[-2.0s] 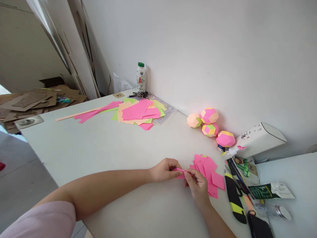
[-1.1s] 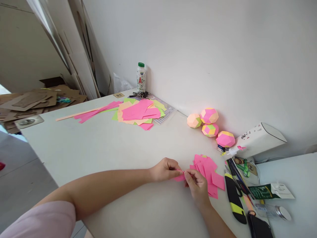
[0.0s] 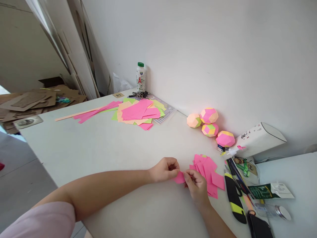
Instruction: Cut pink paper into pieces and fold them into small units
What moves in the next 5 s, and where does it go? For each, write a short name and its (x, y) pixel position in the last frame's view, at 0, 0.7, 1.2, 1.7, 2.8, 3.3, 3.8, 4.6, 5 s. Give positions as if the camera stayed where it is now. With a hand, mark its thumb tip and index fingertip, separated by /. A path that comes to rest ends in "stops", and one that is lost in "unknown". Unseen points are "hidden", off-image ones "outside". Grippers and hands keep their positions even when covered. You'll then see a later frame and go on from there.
left hand: (178, 174)/(176, 173) (181, 176)/(179, 176) (179, 176)/(177, 174) (179, 173)/(177, 172) (178, 178)/(178, 178) (180, 171)/(176, 170) (183, 165)/(178, 166) (182, 173)/(183, 165) (182, 179)/(186, 169)
right hand: (184, 173)/(182, 176) (183, 175)/(181, 178) (186, 177)/(186, 181) (189, 174)/(189, 179) (183, 178)/(184, 182) (191, 173)/(191, 178) (188, 170)/(191, 172) (185, 171)/(184, 172) (182, 174)/(187, 183)

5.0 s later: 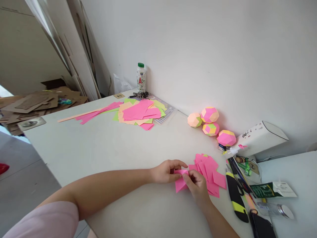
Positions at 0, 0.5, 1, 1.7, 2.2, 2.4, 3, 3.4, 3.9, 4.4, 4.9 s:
small folded pink paper piece: (181, 178) (180, 177) (181, 172) (183, 174) (183, 175) (183, 175) (183, 176) (184, 175) (182, 176) stops
left hand: (183, 178)/(188, 169) (183, 176)/(183, 172) (182, 175)/(187, 170) (183, 173)/(183, 177) (183, 173)/(185, 175) (183, 174)/(185, 176) (183, 174)/(184, 177) (183, 175)/(186, 173) (184, 175)/(185, 171) (185, 176)/(184, 168) (184, 175)/(183, 168)
right hand: (184, 174)/(189, 183) (183, 174)/(188, 183) (183, 176)/(184, 179) (186, 173)/(185, 171) (187, 172)/(185, 172) (187, 172)/(185, 172) (187, 172)/(184, 174) (190, 171)/(186, 171) (186, 172)/(185, 170) (186, 173)/(185, 170) (185, 174)/(182, 170)

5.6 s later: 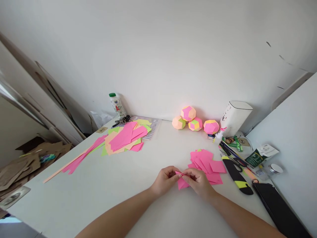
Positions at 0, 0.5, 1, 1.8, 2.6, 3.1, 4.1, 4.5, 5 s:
small folded pink paper piece: (182, 180) (181, 182) (181, 180) (181, 182) (182, 183) (181, 182) (181, 182) (181, 177) (179, 172)
left hand: (182, 173)/(181, 176) (181, 173)/(177, 176) (178, 170)/(175, 174) (180, 175)/(177, 177) (182, 175)/(178, 179) (180, 175)/(175, 178) (179, 174)/(175, 176) (175, 164)/(173, 167) (176, 166)/(172, 165)
right hand: (182, 175)/(180, 176) (182, 176)/(180, 176) (182, 175)/(180, 175) (181, 176)/(179, 176) (182, 176)/(181, 178) (185, 178)/(187, 180) (184, 177)/(187, 179) (186, 172)/(189, 176) (183, 174)/(184, 175)

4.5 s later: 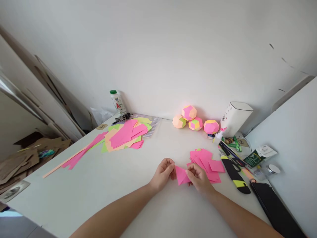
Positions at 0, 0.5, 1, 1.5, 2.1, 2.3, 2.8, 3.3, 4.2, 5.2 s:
left hand: (175, 162)/(173, 165) (177, 164)/(172, 163) (179, 168)/(175, 165) (181, 172)/(182, 166) (182, 175)/(182, 169) (182, 175)/(182, 169) (181, 174)/(181, 169) (181, 173)/(180, 167) (181, 174)/(179, 177) (183, 175)/(176, 179)
right hand: (186, 170)/(188, 174) (183, 172)/(183, 173) (184, 172)/(183, 167) (184, 172)/(183, 168) (183, 173)/(181, 172) (183, 173)/(181, 172) (183, 173)/(180, 171) (182, 176)/(179, 173) (182, 174)/(182, 177) (182, 173)/(185, 178)

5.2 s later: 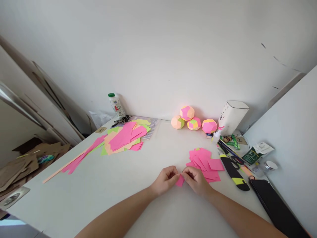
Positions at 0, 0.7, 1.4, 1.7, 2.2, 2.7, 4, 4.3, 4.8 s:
small folded pink paper piece: (180, 180) (178, 169) (179, 171) stops
left hand: (182, 175)/(176, 179) (175, 164)/(173, 168) (180, 176)/(179, 161) (181, 177)/(181, 163) (182, 175)/(181, 166) (181, 174)/(180, 167) (182, 174)/(182, 171) (181, 172)/(180, 171) (181, 172)/(182, 175)
right hand: (182, 173)/(184, 179) (183, 174)/(183, 163) (184, 171)/(182, 168) (183, 171)/(181, 171) (182, 172)/(180, 171) (184, 171)/(182, 169) (181, 173)/(179, 172) stops

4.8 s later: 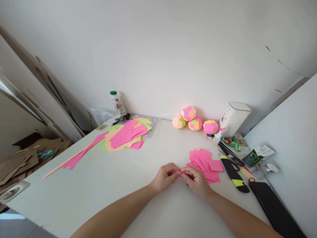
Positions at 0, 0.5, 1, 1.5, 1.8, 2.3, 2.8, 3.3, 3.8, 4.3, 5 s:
left hand: (182, 172)/(182, 174) (181, 174)/(183, 175) (182, 174)/(181, 177) (183, 173)/(180, 176) (182, 174)/(179, 176) (182, 174)/(175, 176) (178, 167)/(172, 184) (179, 166)/(178, 176) (178, 166)/(177, 176) (179, 168)/(177, 177) (181, 171)/(179, 174)
right hand: (182, 174)/(180, 173) (182, 173)/(182, 175) (182, 174)/(181, 176) (182, 174)/(182, 178) (182, 175)/(181, 178) (182, 175)/(184, 179) (186, 171)/(185, 175) (183, 176)/(178, 175) (183, 174)/(180, 171) (184, 174)/(181, 171) (183, 178)/(179, 174)

